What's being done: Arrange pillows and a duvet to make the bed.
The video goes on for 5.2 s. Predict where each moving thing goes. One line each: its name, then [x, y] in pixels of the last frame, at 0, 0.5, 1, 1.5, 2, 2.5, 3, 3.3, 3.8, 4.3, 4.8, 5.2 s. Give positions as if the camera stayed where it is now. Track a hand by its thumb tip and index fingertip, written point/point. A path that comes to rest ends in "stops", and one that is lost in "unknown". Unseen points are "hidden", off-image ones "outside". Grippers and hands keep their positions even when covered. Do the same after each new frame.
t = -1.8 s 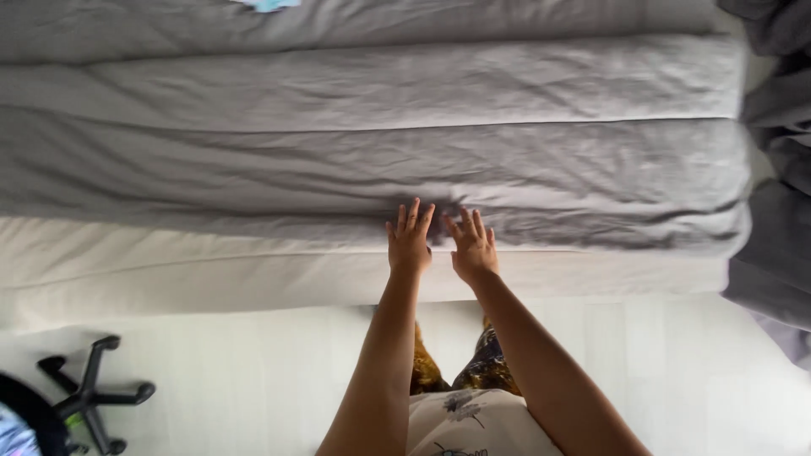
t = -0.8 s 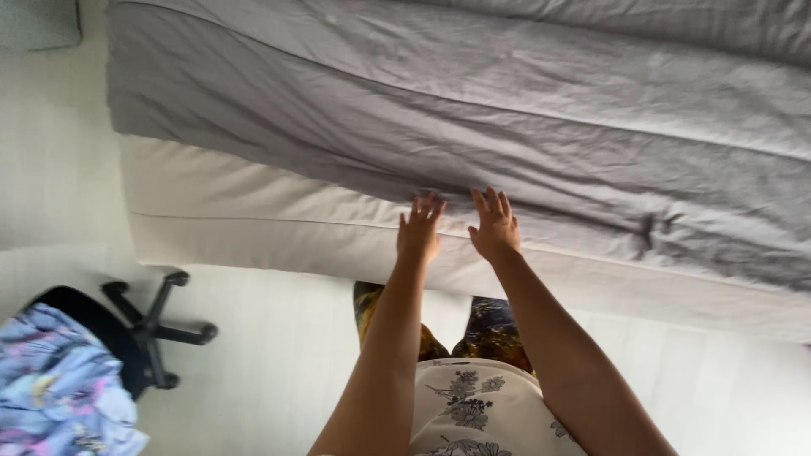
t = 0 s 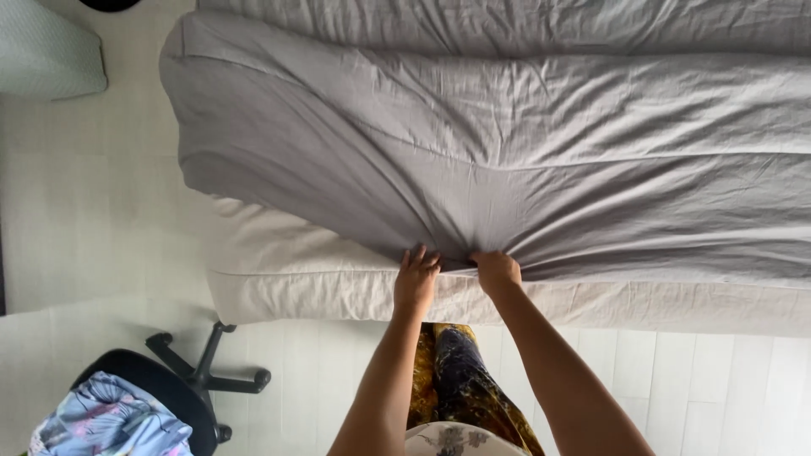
grey quilted duvet: [494, 139] [479, 122] [384, 124] [393, 120] [382, 127] [348, 133] [370, 107] [370, 107] [377, 88] [330, 81] [309, 80] [296, 85]
left hand: [432, 268]/[442, 257] [344, 241]/[360, 204] [251, 185]/[272, 154] [218, 235]/[227, 223] [215, 220]/[233, 205] [139, 279]/[186, 258] [177, 180]/[207, 158] [200, 98]/[209, 61] [242, 86]/[245, 68] [233, 60]/[233, 50] [204, 58]/[207, 46] [185, 55]/[193, 49]
right hand: [487, 264]/[472, 256] [386, 254]/[382, 216] [313, 186]/[299, 166] [304, 253]/[284, 236] [243, 223]/[237, 195] [203, 263]/[206, 251] [190, 221]/[220, 202] [255, 237]/[290, 252] [238, 247]/[261, 285] [229, 252]/[232, 266] [208, 239]/[213, 254] [181, 249]/[203, 266]

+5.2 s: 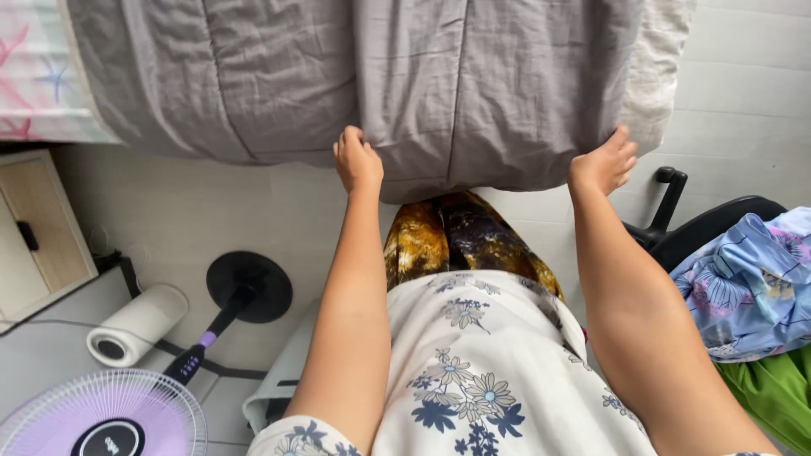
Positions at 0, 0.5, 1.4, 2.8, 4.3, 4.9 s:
grey quilted duvet: [361, 82] outside outside [252, 55] outside outside
left hand: [368, 145]/[361, 136] [263, 153]/[234, 123] [74, 112]/[44, 82] [106, 136]/[107, 137] outside outside
right hand: [583, 160]/[610, 132] [381, 110]/[371, 47] [60, 99]/[20, 47] [118, 156]/[118, 139] outside outside

